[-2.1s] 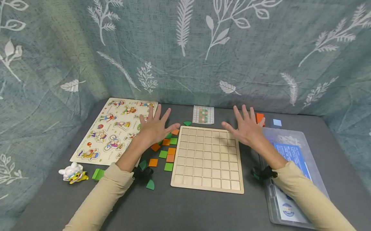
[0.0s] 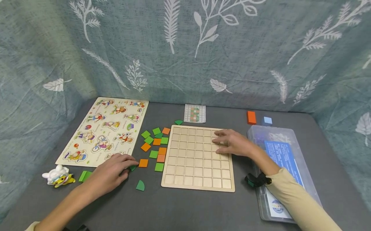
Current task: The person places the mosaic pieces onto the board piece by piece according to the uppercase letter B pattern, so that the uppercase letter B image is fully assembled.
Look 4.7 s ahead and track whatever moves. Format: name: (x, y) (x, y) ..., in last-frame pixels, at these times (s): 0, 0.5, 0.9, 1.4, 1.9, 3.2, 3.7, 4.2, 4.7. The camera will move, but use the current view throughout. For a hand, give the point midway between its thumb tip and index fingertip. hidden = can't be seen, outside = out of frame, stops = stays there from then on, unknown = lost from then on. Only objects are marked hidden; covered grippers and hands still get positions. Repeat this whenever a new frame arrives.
dark green quarter-circle tile: (133, 168) (132, 169) (132, 169) (135, 166) (167, 153) (208, 138) stops
left hand: (129, 166) (129, 166) (130, 167) (134, 164) (162, 153) (201, 141) (200, 142) (197, 141) (163, 120)

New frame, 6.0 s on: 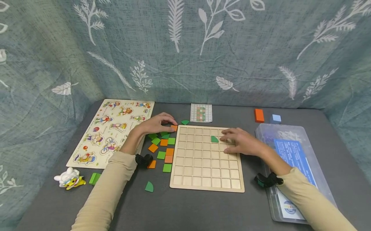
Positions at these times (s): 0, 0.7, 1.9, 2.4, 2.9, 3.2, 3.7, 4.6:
pale orange square tile: (174, 128) (174, 126) (199, 137) stops
left hand: (168, 127) (169, 126) (194, 138) (194, 138) (193, 138) (187, 131) (168, 121) (172, 119)

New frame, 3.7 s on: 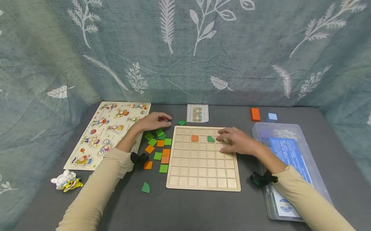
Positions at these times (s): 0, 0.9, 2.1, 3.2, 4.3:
dark green quarter-circle tile: (181, 123) (177, 119) (200, 131) (216, 146) (213, 153)
left hand: (164, 121) (169, 120) (194, 132) (210, 148) (204, 153)

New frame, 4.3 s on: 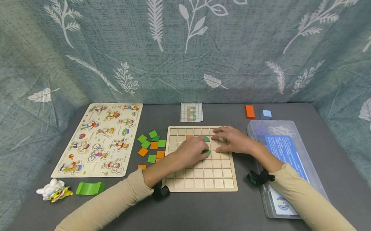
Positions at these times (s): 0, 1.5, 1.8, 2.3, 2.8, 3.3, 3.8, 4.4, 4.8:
orange square tile: (142, 167) (142, 167) (142, 167) (141, 170) (142, 170) (147, 163) (197, 151) (206, 146) (206, 146)
left hand: (199, 153) (140, 157) (141, 161) (138, 170) (138, 170) (144, 163) (191, 152) (199, 148) (199, 147)

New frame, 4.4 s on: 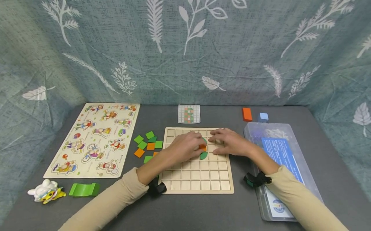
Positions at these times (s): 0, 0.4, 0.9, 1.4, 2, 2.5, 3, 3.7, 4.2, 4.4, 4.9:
orange square tile: (151, 146) (151, 146) (151, 146) (151, 147) (151, 148) (151, 146) (174, 155) (187, 156) stops
left hand: (196, 149) (197, 149) (200, 148) (163, 147) (146, 151) (146, 149) (168, 155) (180, 157) (181, 157) (180, 157) (164, 146)

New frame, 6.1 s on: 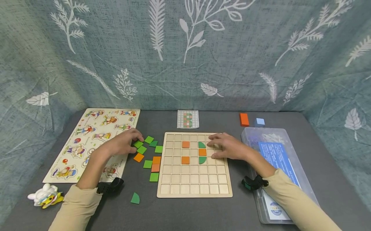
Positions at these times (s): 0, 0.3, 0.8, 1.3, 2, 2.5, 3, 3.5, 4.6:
light green square tile: (138, 144) (138, 144) (174, 139) (192, 145) stops
left hand: (135, 146) (134, 145) (170, 140) (187, 146) (190, 145) (189, 144) (145, 135) (143, 136) (144, 138)

